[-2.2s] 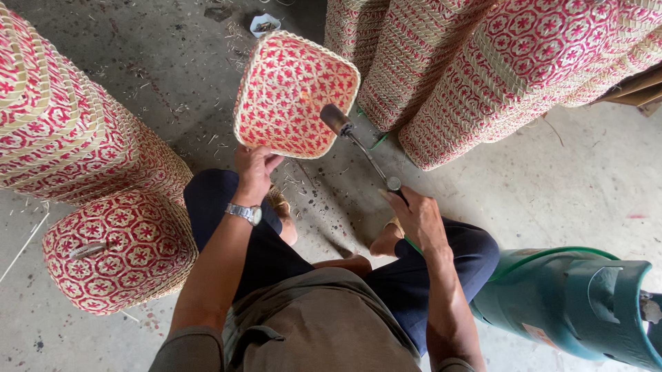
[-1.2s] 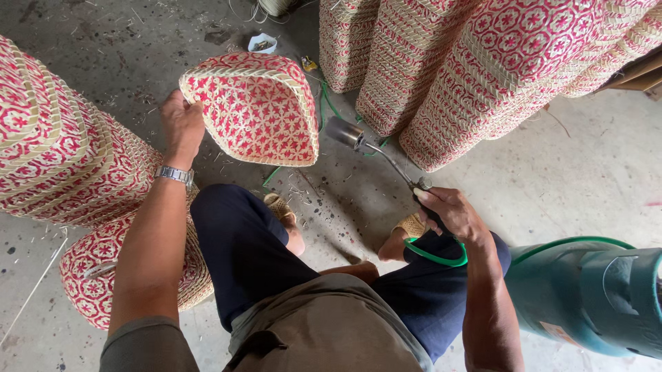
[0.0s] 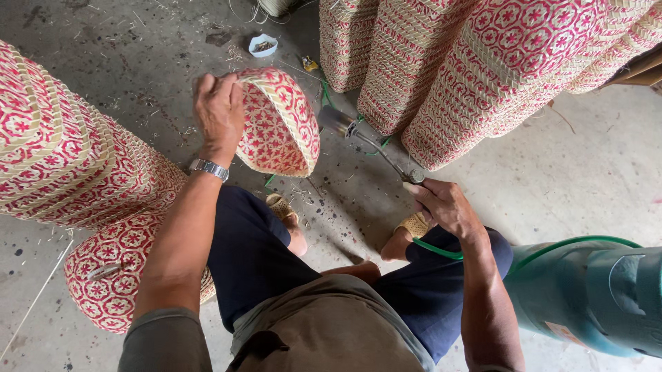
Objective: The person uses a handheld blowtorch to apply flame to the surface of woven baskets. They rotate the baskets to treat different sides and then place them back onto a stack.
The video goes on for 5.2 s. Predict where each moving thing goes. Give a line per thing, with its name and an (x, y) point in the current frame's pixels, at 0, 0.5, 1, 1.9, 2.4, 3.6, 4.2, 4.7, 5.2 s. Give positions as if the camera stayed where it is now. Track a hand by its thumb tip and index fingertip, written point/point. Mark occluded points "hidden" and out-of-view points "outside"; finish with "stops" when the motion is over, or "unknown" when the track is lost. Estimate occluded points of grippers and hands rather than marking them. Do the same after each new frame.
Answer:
gas blowtorch with green hose: (383, 155) (371, 155) (373, 147) (394, 130) (390, 127) (378, 137) (385, 124) (386, 122) (375, 133)
red-patterned woven basket: (274, 121) (269, 116) (299, 131) (263, 130) (233, 120) (233, 105) (258, 116) (266, 126) (269, 122)
left hand: (238, 83)/(235, 75) (271, 111)/(256, 91) (271, 142)/(277, 133) (200, 132)/(202, 135) (180, 141)/(190, 123) (171, 126)/(182, 131) (200, 123)/(205, 128) (216, 126)/(218, 130) (225, 126)/(228, 134)
right hand: (410, 188)/(420, 204) (394, 188)/(402, 197) (400, 178)/(409, 183) (429, 160)/(438, 181) (424, 161)/(432, 182) (407, 173)/(417, 191) (412, 148)/(426, 173) (408, 142)/(427, 169) (403, 160)/(416, 178)

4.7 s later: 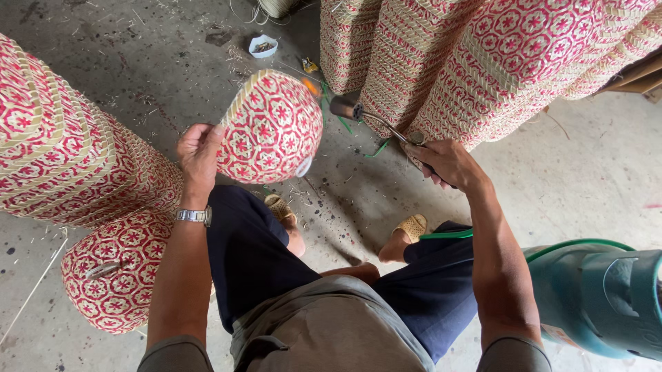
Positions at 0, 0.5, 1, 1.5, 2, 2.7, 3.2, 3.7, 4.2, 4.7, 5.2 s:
gas blowtorch with green hose: (389, 126) (377, 137) (342, 147) (362, 174) (359, 162) (400, 130) (370, 139) (378, 138) (405, 133) (516, 79) (585, 105)
red-patterned woven basket: (269, 128) (270, 124) (270, 125) (250, 123) (235, 102) (48, 218) (84, 272) (64, 275) (155, 224) stops
red-patterned woven basket: (536, 34) (536, 34) (536, 34) (536, 34) (536, 34) (536, 34) (536, 34) (536, 34) (536, 34) (536, 34) (541, 13)
left hand: (219, 127)/(221, 131) (228, 127)/(230, 136) (244, 138)/(251, 140) (210, 140)/(219, 129) (196, 133)/(207, 118) (59, 254)/(66, 243) (51, 314)/(57, 307) (132, 283)/(47, 290) (159, 246)/(111, 246) (374, 180)/(377, 157) (511, 22)/outside
right hand: (410, 146)/(429, 174) (405, 164)/(418, 182) (377, 177)/(389, 183) (393, 194)/(401, 203) (387, 192)/(387, 191) (415, 168)/(418, 188) (390, 174)/(396, 190) (396, 174)/(401, 193) (418, 170)/(419, 185) (495, 128)/(479, 144) (546, 137)/(528, 140)

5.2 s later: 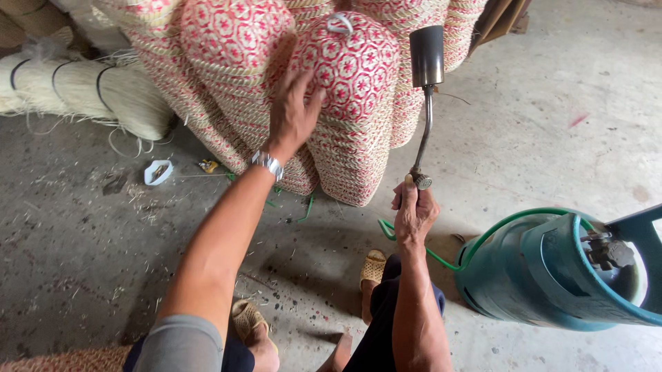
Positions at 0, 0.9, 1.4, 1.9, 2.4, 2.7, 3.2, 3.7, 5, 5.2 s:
gas blowtorch with green hose: (427, 132) (451, 131) (427, 147) (417, 162) (412, 155) (358, 114) (345, 151) (323, 203) (315, 203) (295, 201)
red-patterned woven basket: (344, 67) (270, 90) (228, 103) (235, 145) (176, 107) (211, 147) (125, 208) (35, 291) (95, 297) (119, 304)
red-patterned woven basket: hidden (333, 79) (333, 79) (333, 79) (333, 79) (332, 136) (290, 158) (176, 268) (224, 240) (240, 245)
stack of nested woven baskets: (352, 157) (352, 157) (352, 157) (352, 157) (316, 175) (297, 220) (260, 281) outside stops
right hand: (411, 178)/(401, 184) (431, 176)/(420, 191) (415, 194)/(406, 207) (407, 211)/(399, 223) (400, 209)/(398, 219) (318, 173)/(342, 174) (316, 205)/(335, 199) (320, 259)/(337, 252) (287, 260)/(295, 239) (273, 261)/(276, 254)

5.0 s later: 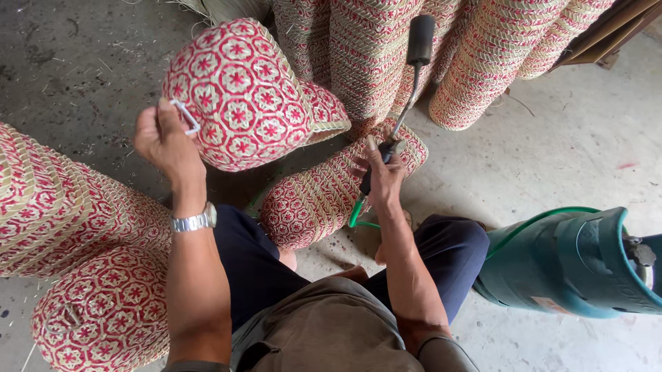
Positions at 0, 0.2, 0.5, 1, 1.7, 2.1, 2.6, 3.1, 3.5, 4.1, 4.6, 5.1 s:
gas blowtorch with green hose: (411, 101) (393, 96) (383, 86) (411, 84) (354, 102) (324, 128) (357, 125) (329, 178) (333, 167) (337, 164) (343, 141) (337, 138)
red-patterned woven basket: (238, 95) (250, 111) (272, 155) (200, 160) (255, 162) (275, 184) (254, 156) (203, 131) (197, 126) (197, 124) (199, 144) (197, 151)
red-patterned woven basket: (321, 112) (335, 118) (334, 133) (358, 155) (370, 136) (352, 144) (354, 186) (409, 182) stops
left hand: (165, 102)/(179, 113) (179, 133)/(193, 141) (199, 175)/(211, 181) (167, 195)/(169, 178) (211, 193)/(222, 181) (250, 194)/(260, 187) (199, 181)/(205, 185) (163, 164)/(169, 166) (134, 148)/(145, 150) (121, 117)/(134, 125) (131, 126)/(136, 128) (134, 132)/(140, 133)
right hand: (371, 143)/(375, 135) (355, 143)/(354, 143) (340, 136)/(356, 121) (375, 131)/(385, 118) (347, 155)/(355, 153) (323, 175)/(334, 186) (364, 168)/(368, 176) (362, 203)/(368, 202) (365, 200)/(362, 196) (372, 194)/(374, 187) (378, 180)/(393, 184) (377, 176)/(389, 176)

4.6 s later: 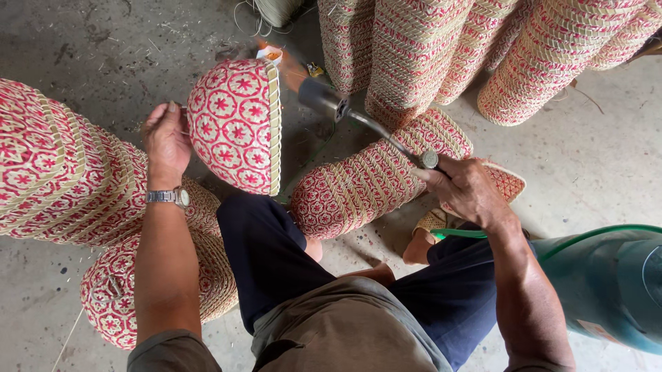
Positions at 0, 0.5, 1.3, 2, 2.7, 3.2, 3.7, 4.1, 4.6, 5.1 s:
gas blowtorch with green hose: (383, 132) (377, 129) (386, 123) (377, 121) (382, 156) (376, 168) (375, 158) (372, 135) (391, 119) (392, 125)
red-patterned woven basket: (235, 125) (233, 133) (246, 150) (245, 139) (218, 105) (218, 97) (238, 107) (264, 128) (321, 159) (344, 165)
left hand: (171, 103)/(176, 106) (174, 109)/(180, 111) (197, 126)/(212, 115) (203, 119)/(220, 106) (171, 121)/(188, 105) (169, 119)/(176, 106) (193, 129)/(193, 112) (215, 146)/(238, 132) (278, 170)/(300, 163) (305, 186)/(313, 179)
right hand: (417, 178)/(432, 183) (417, 173)/(430, 174) (418, 159)/(421, 157) (410, 159)/(415, 159) (419, 190)/(425, 194) (416, 200)/(422, 210) (413, 189)/(416, 198) (397, 175)/(400, 174) (383, 165)/(390, 174) (397, 164)/(411, 170)

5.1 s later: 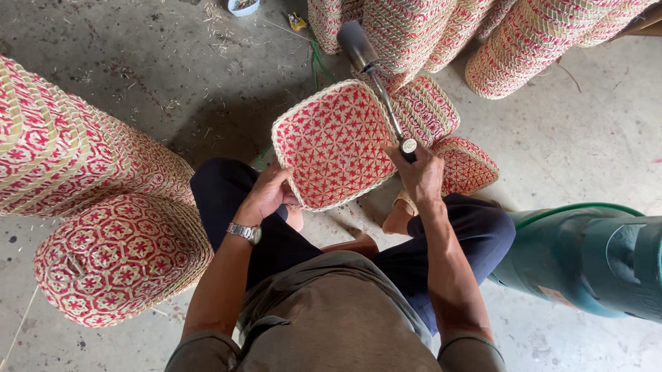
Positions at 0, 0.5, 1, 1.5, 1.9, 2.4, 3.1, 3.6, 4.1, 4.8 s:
gas blowtorch with green hose: (389, 105) (344, 136) (349, 146) (337, 166) (347, 141) (350, 133) (347, 151) (342, 153) (413, 128) (391, 142)
red-patterned woven basket: (335, 145) (328, 117) (300, 96) (269, 83) (264, 94) (293, 98) (322, 113) (317, 111) (278, 102) (251, 62)
left hand: (292, 165)/(300, 157) (298, 160)/(295, 150) (290, 157)/(277, 140) (273, 151)/(252, 137) (276, 157)/(251, 144) (279, 155)/(270, 144) (281, 145)/(281, 135) (278, 145)/(277, 150) (235, 130)/(234, 126) (184, 44)/(180, 13)
right hand: (391, 148)/(404, 155) (366, 181)/(368, 170) (371, 182)/(379, 171) (376, 212)/(366, 177) (370, 184)/(381, 165) (369, 170)/(383, 160) (372, 182)/(374, 167) (366, 185)/(370, 171) (416, 176)/(417, 193) (414, 181)/(421, 206)

